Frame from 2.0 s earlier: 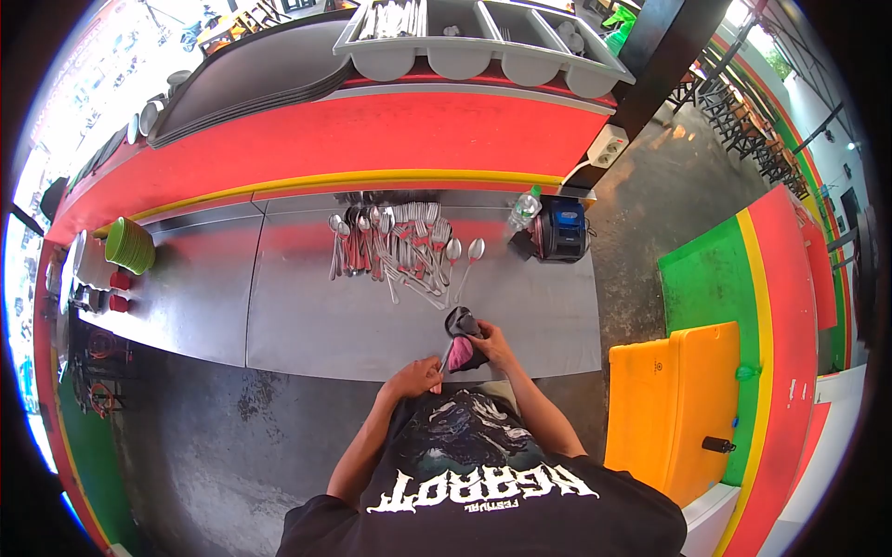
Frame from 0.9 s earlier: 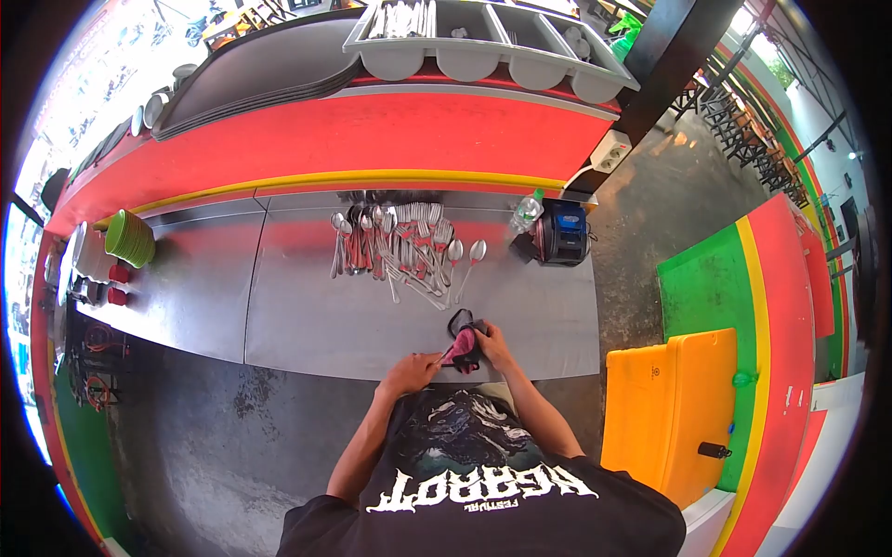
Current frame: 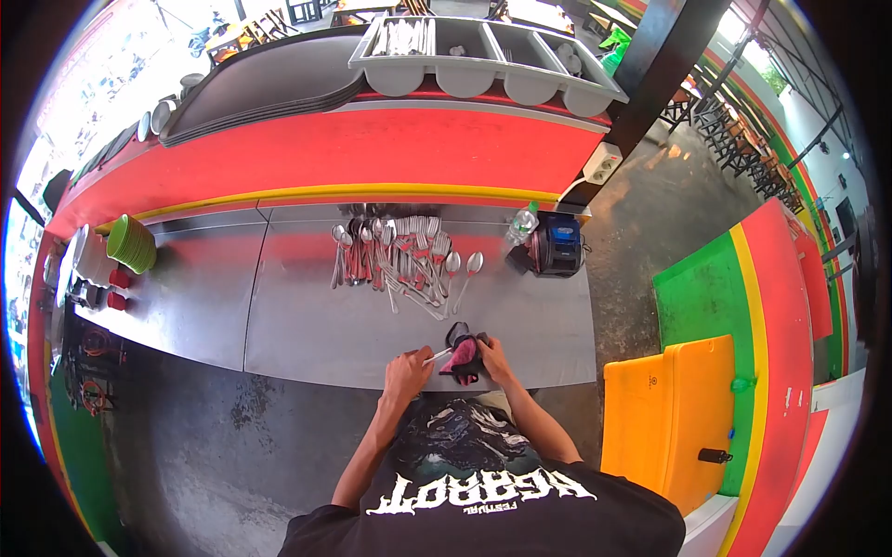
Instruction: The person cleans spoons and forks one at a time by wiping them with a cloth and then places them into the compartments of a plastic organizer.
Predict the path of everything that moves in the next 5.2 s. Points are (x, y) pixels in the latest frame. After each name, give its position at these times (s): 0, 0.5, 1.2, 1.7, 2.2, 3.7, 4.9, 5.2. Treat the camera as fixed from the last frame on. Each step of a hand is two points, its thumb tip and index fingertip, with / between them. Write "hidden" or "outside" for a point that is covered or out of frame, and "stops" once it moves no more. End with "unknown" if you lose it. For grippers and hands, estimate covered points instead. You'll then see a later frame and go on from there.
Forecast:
dark grey and pink cloth: (464, 355) (470, 349) (473, 354) (470, 349) (467, 351) (438, 384) (470, 310) (470, 310)
metal spoon: (440, 355) (450, 343) (442, 354) (447, 356) (472, 342) (384, 347) (426, 330) (451, 299)
left hand: (433, 364)/(429, 356) (433, 352)/(427, 356) (433, 363)/(429, 360) (442, 370)/(437, 357) (454, 368)/(453, 362) (372, 339)/(381, 343) (416, 312)/(427, 318) (451, 286)/(462, 290)
right hand: (476, 341)/(470, 343) (486, 336)/(478, 334) (481, 335)/(472, 338) (483, 332)/(475, 337) (476, 344)/(464, 345) (434, 383)/(431, 379) (447, 349)/(443, 355) (469, 336)/(466, 336)

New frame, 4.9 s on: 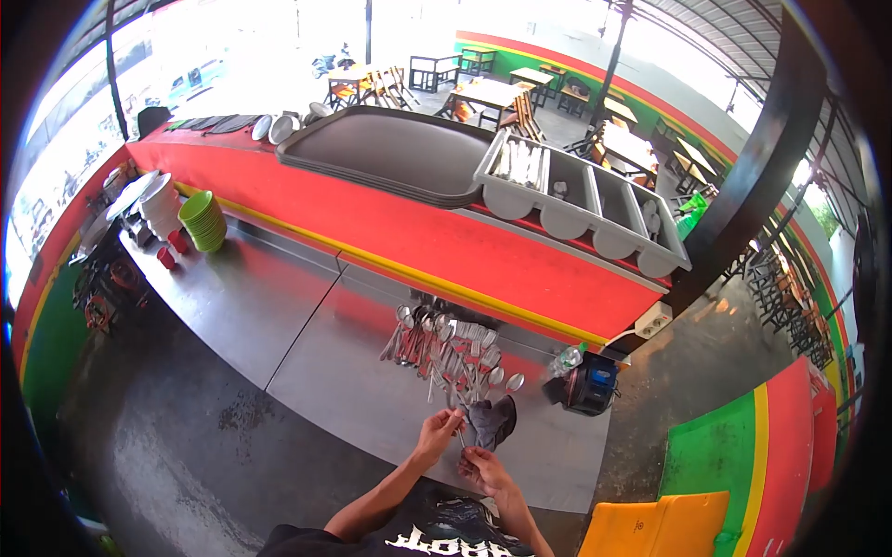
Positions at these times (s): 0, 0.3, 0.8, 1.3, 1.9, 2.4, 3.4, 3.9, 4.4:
metal spoon: (459, 427) (491, 409) (625, 334) (676, 210) (663, 226) hidden hidden hidden hidden
left hand: (457, 410)/(463, 418) (496, 398)/(503, 405) (639, 328)/(633, 344) (677, 208)/(663, 217) (665, 210)/(653, 213) (600, 326)/(590, 330) (490, 397)/(480, 394) (487, 405)/(481, 404) (487, 404)/(485, 399)
right hand: (470, 449)/(464, 453) (495, 444)/(491, 443) (605, 390)/(605, 376) (682, 247)/(684, 243) (675, 238)/(675, 241) (674, 248)/(674, 245) (474, 448)/(494, 431) stops

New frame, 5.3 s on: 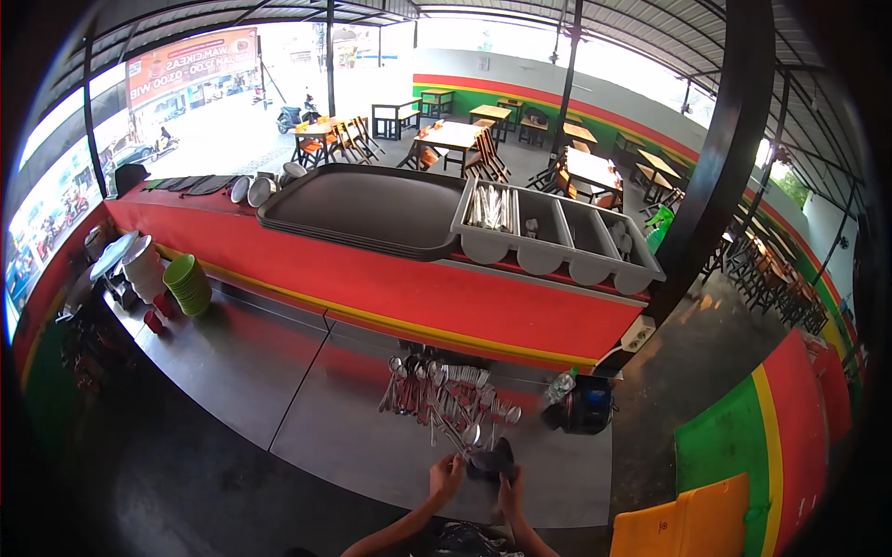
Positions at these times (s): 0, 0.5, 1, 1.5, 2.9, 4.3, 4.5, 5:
dark grey and pink cloth: (492, 462) (483, 471) (496, 468) (500, 472) (501, 466) (473, 484) (480, 482) (489, 492)
metal spoon: (467, 446) (487, 454) (494, 464) (486, 476) (503, 454) (459, 456) (455, 447) (451, 451)
left hand: (460, 458)/(460, 460) (470, 471)/(470, 458) (482, 477)/(475, 475) (477, 484)/(468, 485) (477, 490)/(477, 492) (457, 446)/(463, 452) (448, 440)/(459, 448) (441, 435)/(452, 443)
right hand: (498, 475)/(507, 466) (485, 471)/(489, 463) (507, 463)/(499, 465) (505, 466)/(507, 464) (505, 462)/(505, 455) (471, 486)/(477, 474) (476, 487)/(480, 473) (497, 489)/(492, 482)

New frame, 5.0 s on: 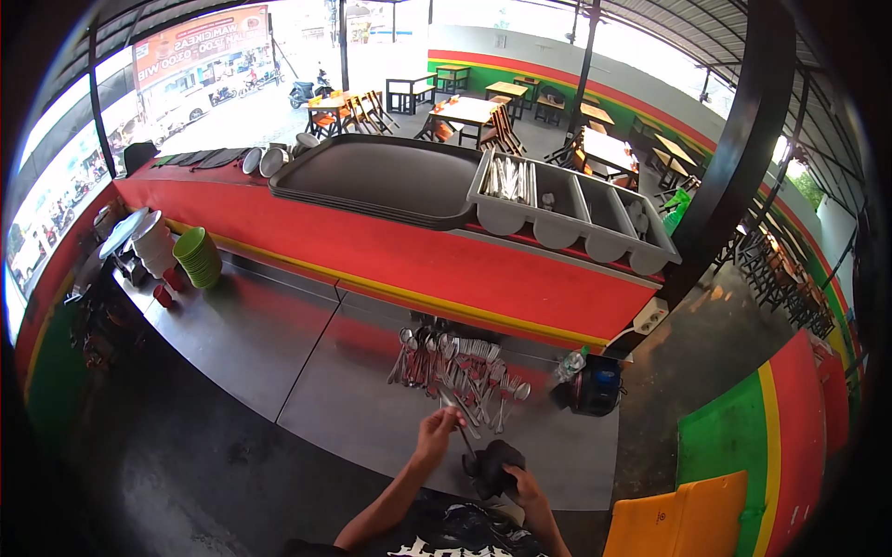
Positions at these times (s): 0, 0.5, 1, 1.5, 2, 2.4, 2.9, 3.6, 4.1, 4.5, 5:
dark grey and pink cloth: (495, 469) (494, 471) (536, 470) (589, 480) (620, 469) (609, 461) (623, 457) (625, 474) (621, 472) (630, 480) (661, 466)
metal spoon: (460, 425) (485, 443) (518, 446) (564, 455) (544, 456) (607, 456) (620, 469) (621, 475) (615, 488) (622, 481) (644, 492)
left hand: (451, 409)/(461, 417) (489, 439)/(491, 439) (523, 443)/(524, 439) (578, 470)/(575, 471) (556, 464)/(562, 465) (605, 476)/(600, 480) (610, 489)/(604, 490) (617, 487)/(607, 488) (604, 502)/(598, 502) (610, 492)/(601, 504) (634, 505)/(617, 525)
right hand: (504, 466)/(498, 459) (494, 467)/(492, 458) (531, 471)/(530, 457) (585, 485)/(583, 468) (621, 464)/(618, 456) (617, 452)/(606, 449) (631, 441)/(621, 441) (633, 458)/(621, 462) (625, 458)/(619, 460) (644, 472)/(629, 461) (670, 458)/(665, 452)

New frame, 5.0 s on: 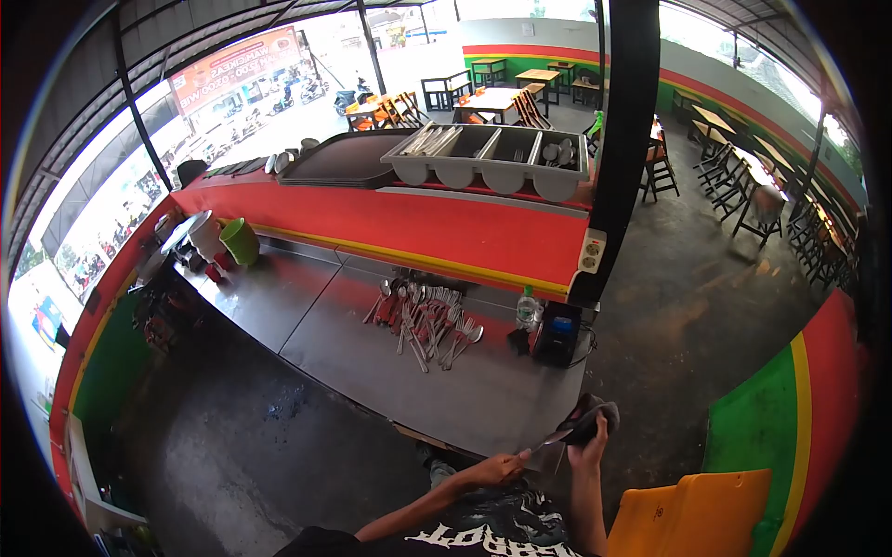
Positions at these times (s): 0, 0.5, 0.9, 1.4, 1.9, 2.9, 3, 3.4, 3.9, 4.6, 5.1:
dark grey and pink cloth: (588, 421) (562, 431) (565, 426) (564, 426) (531, 431) (509, 427) (506, 426) (502, 432) (500, 407) stops
metal spoon: (548, 441) (544, 448) (542, 442) (524, 429) (527, 434) (492, 408) (488, 404) (474, 402) (468, 401) (517, 370) (552, 225)
left hand: (528, 453)/(509, 474) (542, 452)/(530, 472) (537, 449)/(524, 470) (519, 443)/(511, 467) (522, 442)/(526, 457) (489, 385)/(483, 391) (480, 378)/(474, 385) (458, 373)/(452, 381) (446, 366)/(447, 373) (518, 364)/(512, 376) (553, 218)/(552, 228)
right hand: (601, 413)/(595, 403) (563, 431)/(567, 410) (561, 422)/(571, 407) (570, 413)/(567, 411) (529, 428)/(530, 421) (501, 437)/(511, 411) (497, 438)/(505, 411) (491, 444)/(503, 413) (512, 416)/(514, 403) (525, 402)/(516, 413) (556, 269)/(547, 282)

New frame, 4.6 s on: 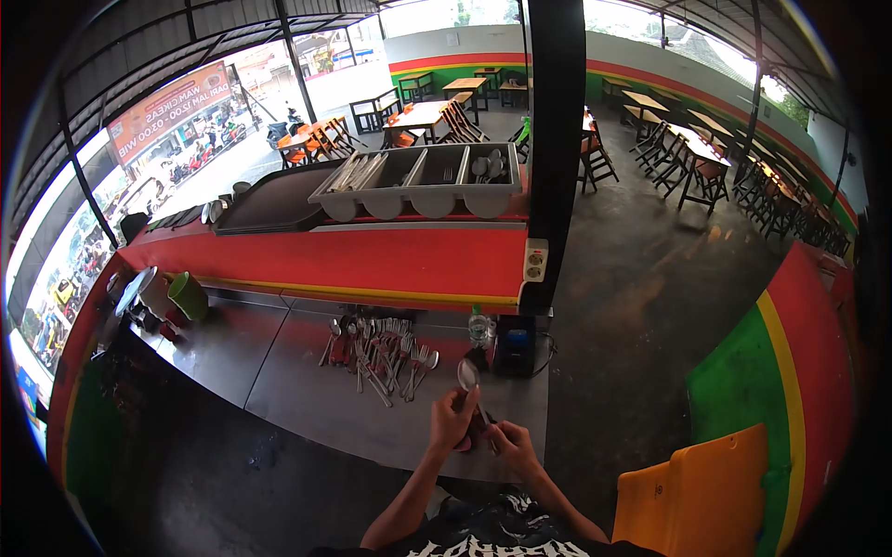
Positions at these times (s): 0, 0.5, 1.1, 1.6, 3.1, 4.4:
metal spoon: (477, 397) (486, 250) (477, 163) (485, 165) hidden hidden
metal spoon: (426, 369) (426, 369) (426, 369) (426, 369) (426, 380) (464, 463)
left hand: (476, 391)/(473, 403) (485, 242)/(486, 251) (481, 161)/(475, 168) (479, 157)/(480, 162) (414, 389)/(409, 391) (457, 471)/(457, 472)
right hand: (491, 426)/(484, 439) (496, 295)/(489, 309) (478, 175)/(490, 176) (483, 173)/(493, 174) (432, 422)/(436, 404) (466, 436)/(475, 427)

